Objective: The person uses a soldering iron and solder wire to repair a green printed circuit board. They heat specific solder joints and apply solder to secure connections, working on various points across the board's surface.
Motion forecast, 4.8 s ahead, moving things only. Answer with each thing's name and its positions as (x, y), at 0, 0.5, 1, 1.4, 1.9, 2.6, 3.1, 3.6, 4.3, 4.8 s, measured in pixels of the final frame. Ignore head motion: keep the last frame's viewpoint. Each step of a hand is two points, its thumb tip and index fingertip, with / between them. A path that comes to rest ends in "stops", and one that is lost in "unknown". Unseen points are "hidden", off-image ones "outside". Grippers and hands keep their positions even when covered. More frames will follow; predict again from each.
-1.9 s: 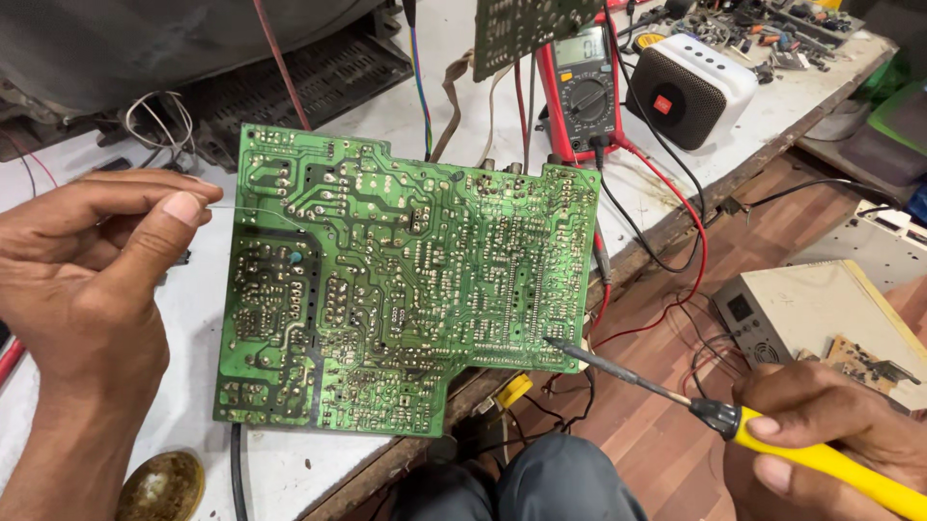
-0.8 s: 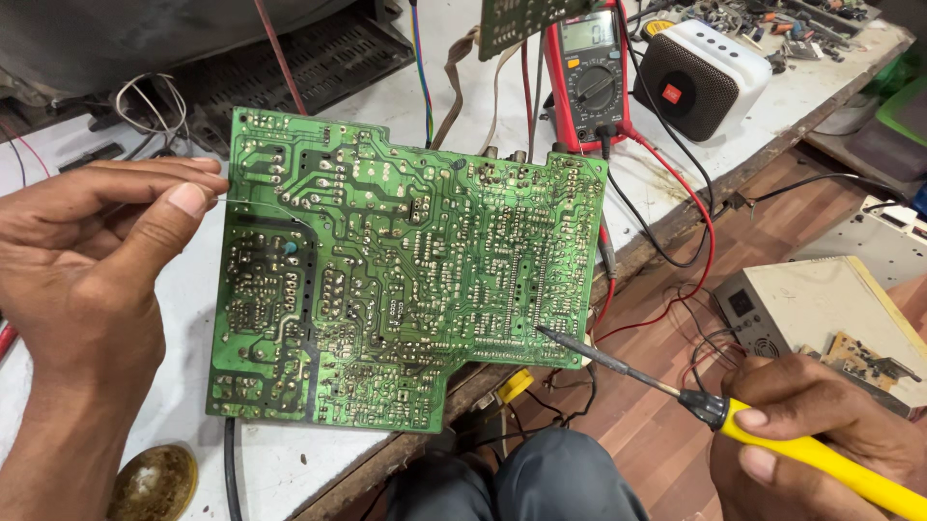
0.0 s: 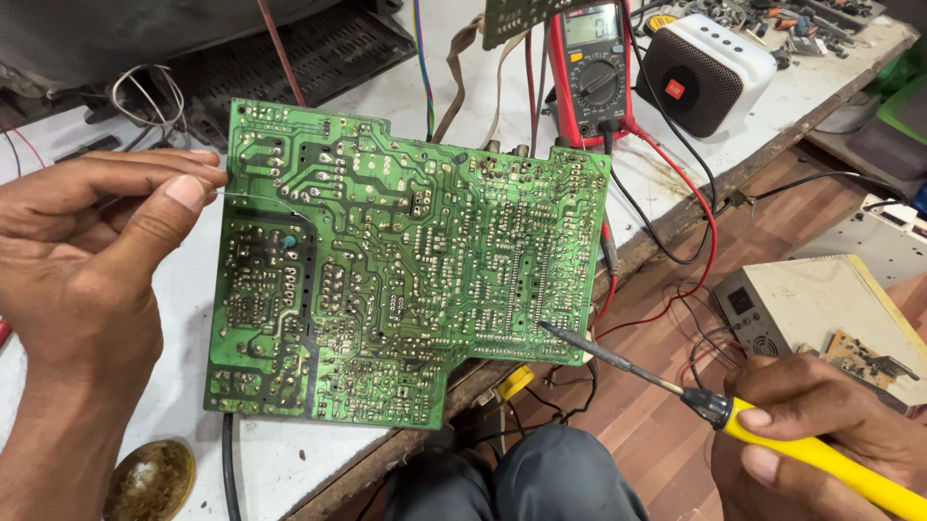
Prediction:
right hand: (755, 451)/(760, 423) (759, 451)/(763, 425) (763, 456)/(770, 426) (758, 454)/(758, 423) (758, 459)/(766, 436) (751, 455)/(758, 435) (759, 455)/(766, 434) (753, 454)/(759, 433) (767, 442)/(764, 414) (771, 437)/(764, 408)

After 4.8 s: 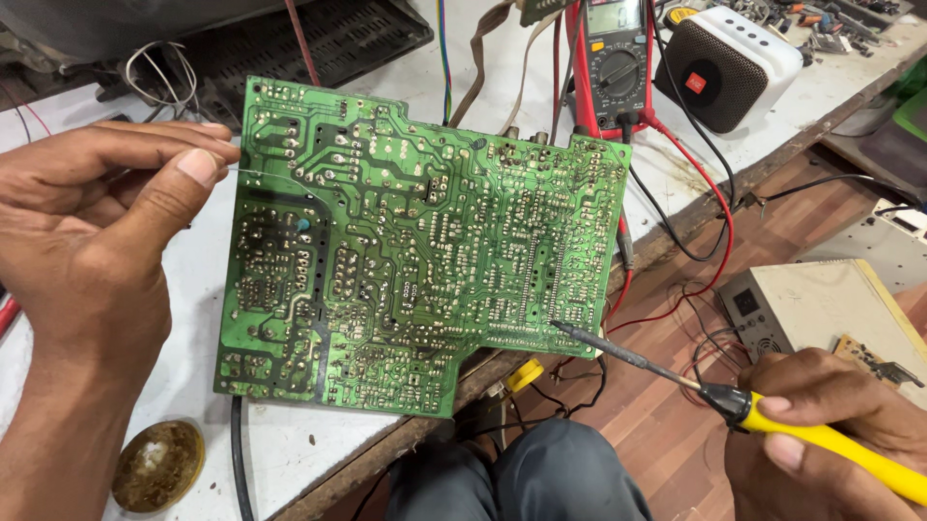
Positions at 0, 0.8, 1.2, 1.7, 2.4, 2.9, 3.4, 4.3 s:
right hand: (786, 440)/(781, 411) (801, 434)/(787, 403) (801, 433)/(786, 403) (802, 425)/(788, 401) (805, 430)/(788, 405) (804, 435)/(791, 410) (804, 436)/(787, 403) (782, 448)/(786, 422)

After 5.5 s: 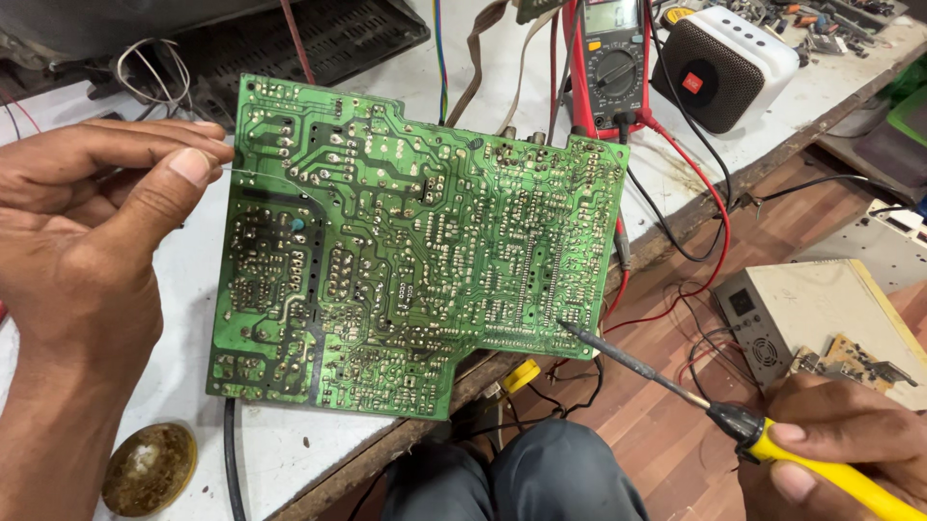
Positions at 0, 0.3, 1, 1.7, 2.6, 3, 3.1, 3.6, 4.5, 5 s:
yellow-handled soldering iron: (759, 434) (752, 430) (748, 432) (750, 433) (773, 429) (772, 427) (775, 428) (792, 423) (771, 403) (766, 399)
right hand: (787, 457)/(796, 429) (783, 454)/(789, 427) (775, 453)/(783, 426) (779, 455)/(786, 426) (805, 460)/(808, 436) (809, 459)/(813, 426) (813, 457)/(821, 424) (841, 452)/(832, 425) (829, 420)/(807, 405) (822, 414)/(799, 404)

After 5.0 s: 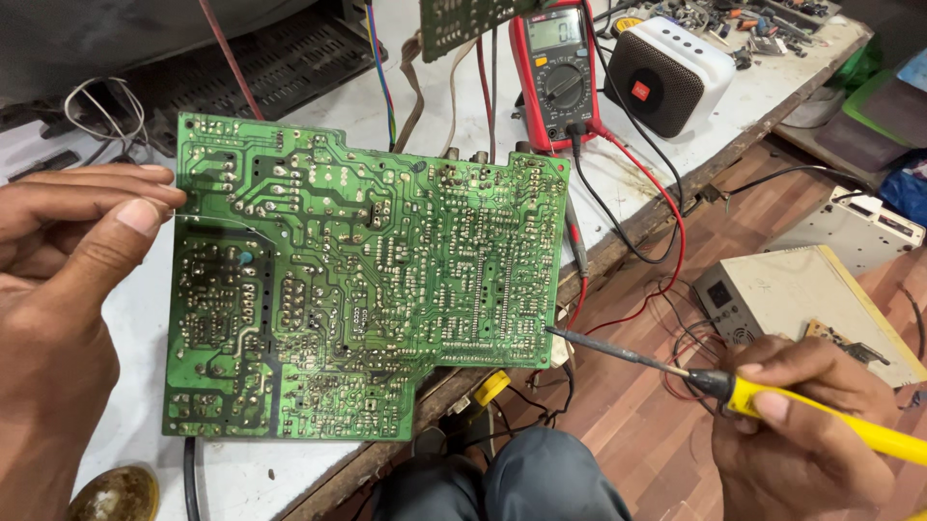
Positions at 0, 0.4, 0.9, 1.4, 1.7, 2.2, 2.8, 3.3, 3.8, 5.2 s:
yellow-handled soldering iron: (731, 391) (737, 406) (752, 406) outside outside (643, 459) (744, 394) (731, 394) (727, 391) (723, 381)
thin piece of solder wire: (222, 221) (223, 219) (217, 213) (167, 169) (129, 175) (98, 201) (564, 321) (543, 322) (544, 327) (537, 332)
left hand: (142, 201)/(144, 207) (139, 199)/(143, 207) (138, 197)/(144, 202) (116, 158)/(120, 156) (78, 164)/(83, 162) (53, 198)/(50, 202) (530, 323)/(524, 315) (505, 320)/(496, 312) (513, 329)/(499, 324) (504, 332)/(491, 334)
right hand: (784, 402)/(762, 393) (782, 425)/(769, 402) (797, 431)/(788, 406) outside outside (693, 462)/(684, 438) (790, 397)/(774, 396) (777, 395)/(763, 399) (781, 385)/(752, 393) (795, 374)/(755, 378)

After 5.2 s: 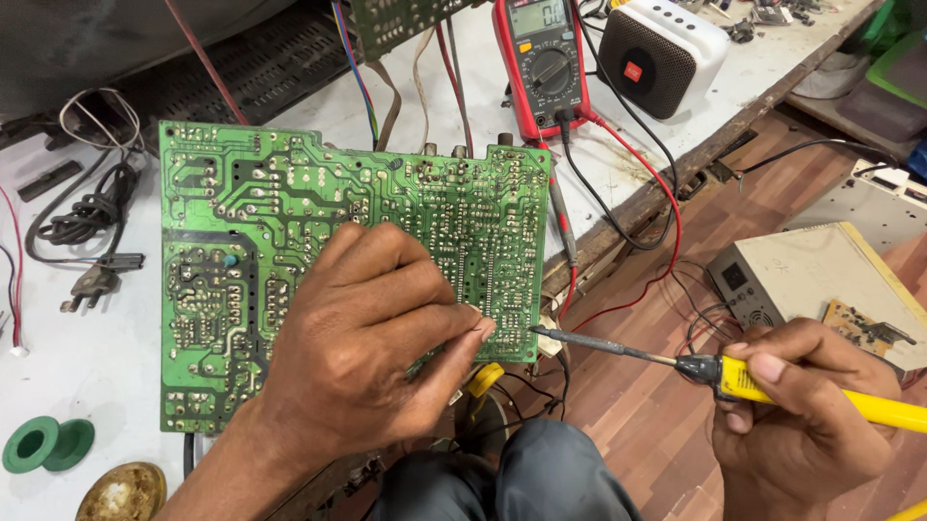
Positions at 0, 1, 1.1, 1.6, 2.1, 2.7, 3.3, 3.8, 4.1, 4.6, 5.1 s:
yellow-handled soldering iron: (720, 373) (720, 371) (717, 369) (711, 350) (711, 351) (713, 356) (714, 368) stops
right hand: (794, 366)/(753, 371) (794, 362)/(749, 367) (789, 358)/(745, 362) (769, 332)/(729, 347) (768, 331)/(729, 348) (773, 343)/(729, 351) (780, 367)/(744, 367) (771, 384)/(744, 372) (776, 379)/(749, 372) (781, 379)/(746, 369) (780, 371)/(745, 366)

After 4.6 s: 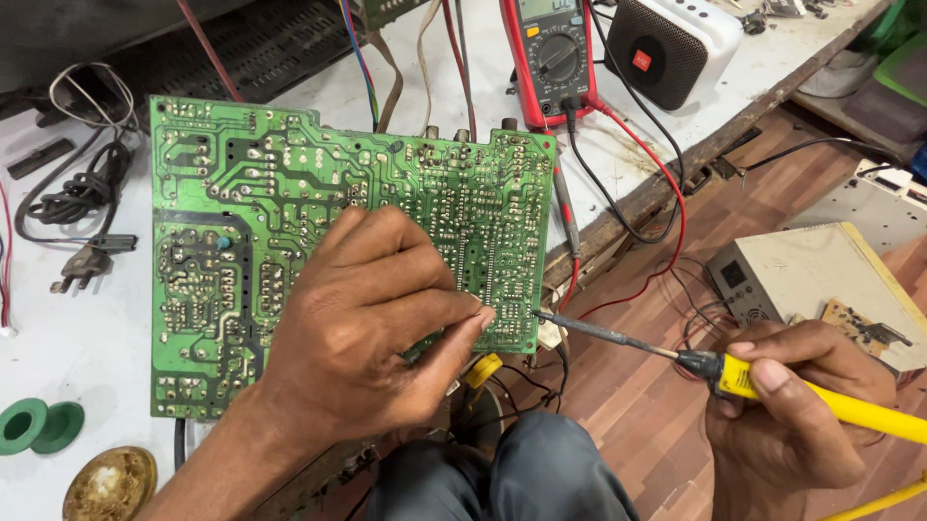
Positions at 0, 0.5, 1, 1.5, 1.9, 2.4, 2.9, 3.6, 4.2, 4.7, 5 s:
yellow-handled soldering iron: (721, 372) (720, 367) (716, 369) (717, 371) (713, 380) (712, 387) (727, 388) (717, 382) (725, 378) (806, 499) outside
thin piece of solder wire: (511, 313) (512, 311) (512, 312) (512, 314) (510, 314) (509, 315) (510, 311) (512, 316) (511, 307) (224, 352) hidden
left hand: (476, 315)/(463, 318) (479, 313)/(464, 319) (478, 318)/(464, 319) (478, 318)/(465, 318) (474, 318)/(465, 320) (475, 318)/(465, 319) (476, 317)/(462, 320) (478, 324)/(468, 324) (474, 302)/(463, 306) (191, 342)/(174, 339) (181, 393)/(139, 400)
right hand: (786, 379)/(751, 368) (786, 370)/(750, 365) (774, 375)/(744, 364) (776, 379)/(746, 366) (762, 391)/(742, 376) (754, 395)/(747, 393) (766, 395)/(756, 392) (773, 393)/(749, 380) (775, 383)/(765, 382) (769, 505)/(742, 477) outside

